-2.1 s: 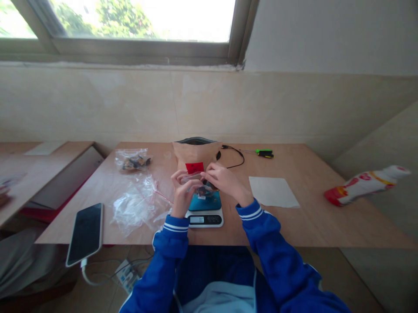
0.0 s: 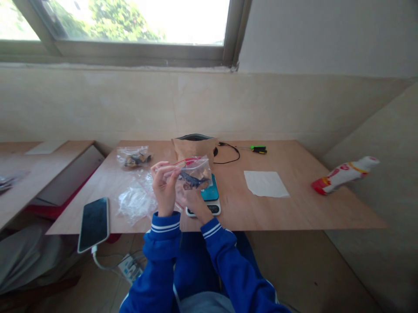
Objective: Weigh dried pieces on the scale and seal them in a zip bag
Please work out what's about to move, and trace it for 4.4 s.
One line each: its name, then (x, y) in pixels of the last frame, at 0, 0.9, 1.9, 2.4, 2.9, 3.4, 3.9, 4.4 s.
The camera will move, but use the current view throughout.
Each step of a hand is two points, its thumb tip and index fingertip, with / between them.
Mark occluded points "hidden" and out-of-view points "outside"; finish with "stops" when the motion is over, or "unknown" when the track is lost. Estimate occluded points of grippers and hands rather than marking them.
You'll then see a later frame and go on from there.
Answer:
clear zip bag of dried pieces: (194, 176) (212, 189) (217, 196) (215, 197) (213, 189) (212, 194) (213, 193) (213, 190)
left hand: (179, 169)/(178, 169) (202, 182)/(201, 183) (193, 183)/(197, 187) (190, 182)/(197, 183) (192, 181)/(199, 181) (186, 182)/(187, 184) (185, 179)/(186, 186) (187, 175)/(188, 181)
right hand: (180, 192)/(178, 185) (229, 183)/(224, 174) (243, 185)/(232, 185) (241, 185)/(232, 186) (231, 182)/(224, 179) (236, 182)/(232, 184) (241, 179)/(233, 182) (239, 177)/(229, 178)

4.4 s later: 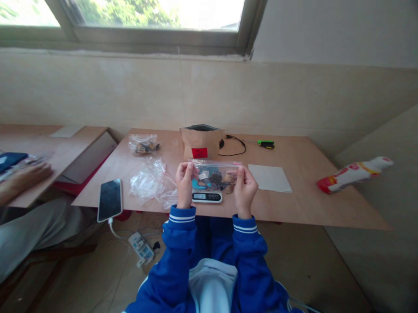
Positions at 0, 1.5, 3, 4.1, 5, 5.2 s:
clear zip bag of dried pieces: (216, 178) (210, 182) (209, 184) (238, 188) (232, 184) (226, 188)
left hand: (193, 162)/(193, 168) (193, 167)/(191, 171) (208, 172)/(206, 174) (202, 204)/(193, 184) (203, 186)/(197, 174) (213, 180)/(210, 167)
right hand: (242, 167)/(232, 168) (229, 171)/(226, 172) (216, 177)/(215, 179) (242, 176)/(239, 179) (237, 172)/(232, 175) (232, 172)/(224, 175)

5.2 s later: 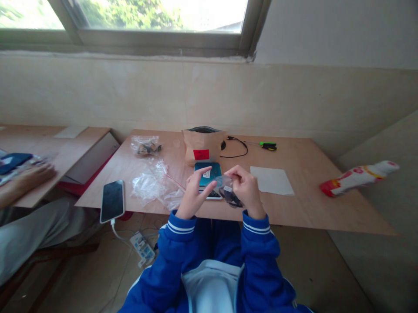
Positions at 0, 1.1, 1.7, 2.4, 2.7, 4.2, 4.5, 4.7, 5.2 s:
clear zip bag of dried pieces: (228, 191) (209, 192) (210, 190) (142, 138) (146, 142) stops
brown paper pouch with red label: (203, 145) (203, 145) (203, 145) (203, 145) (203, 145) (198, 153) (197, 153) (194, 152) (205, 149)
left hand: (215, 183)/(212, 170) (198, 176)/(200, 179) (192, 178)/(194, 183) (126, 123)/(128, 128) (143, 145)/(139, 147) (207, 166)/(210, 168) (205, 164)/(204, 161) (201, 160)/(196, 158) (197, 152)/(192, 149)
right hand: (234, 176)/(226, 178) (216, 180)/(214, 187) (226, 182)/(222, 180) (250, 193)/(245, 192) (252, 191)/(248, 191) unknown

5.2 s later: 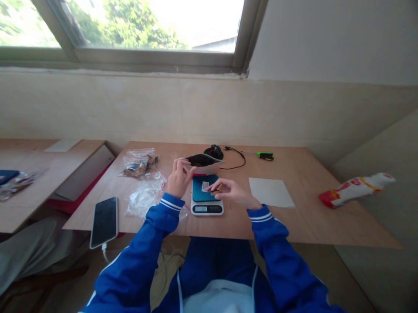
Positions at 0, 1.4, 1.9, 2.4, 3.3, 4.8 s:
brown paper pouch with red label: (203, 163) (195, 167) (194, 168) (194, 167) (204, 165) (206, 161)
dried brown pieces: (212, 190) (203, 183) stops
dried brown pieces: hidden hidden hidden hidden (218, 185) (209, 184)
left hand: (195, 167)/(190, 165) (198, 177)/(201, 178) (198, 176)/(190, 169) (196, 175)/(187, 168) (193, 168)/(187, 164) (195, 161)/(191, 155)

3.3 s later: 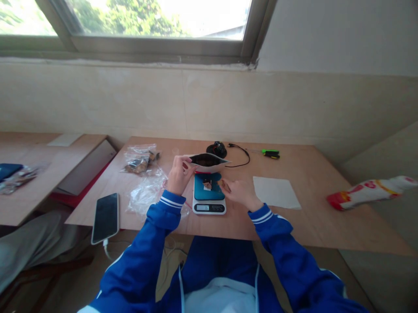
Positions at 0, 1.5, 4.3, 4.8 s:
brown paper pouch with red label: (207, 163) (209, 159) (197, 165) (198, 166)
dried brown pieces: (221, 183) (211, 183) (216, 189) (216, 189)
left hand: (196, 167)/(190, 162) (198, 159)/(194, 153) (195, 171)/(197, 170) (197, 172)/(199, 171)
right hand: (222, 187)/(221, 184) (211, 185)/(206, 182) unknown

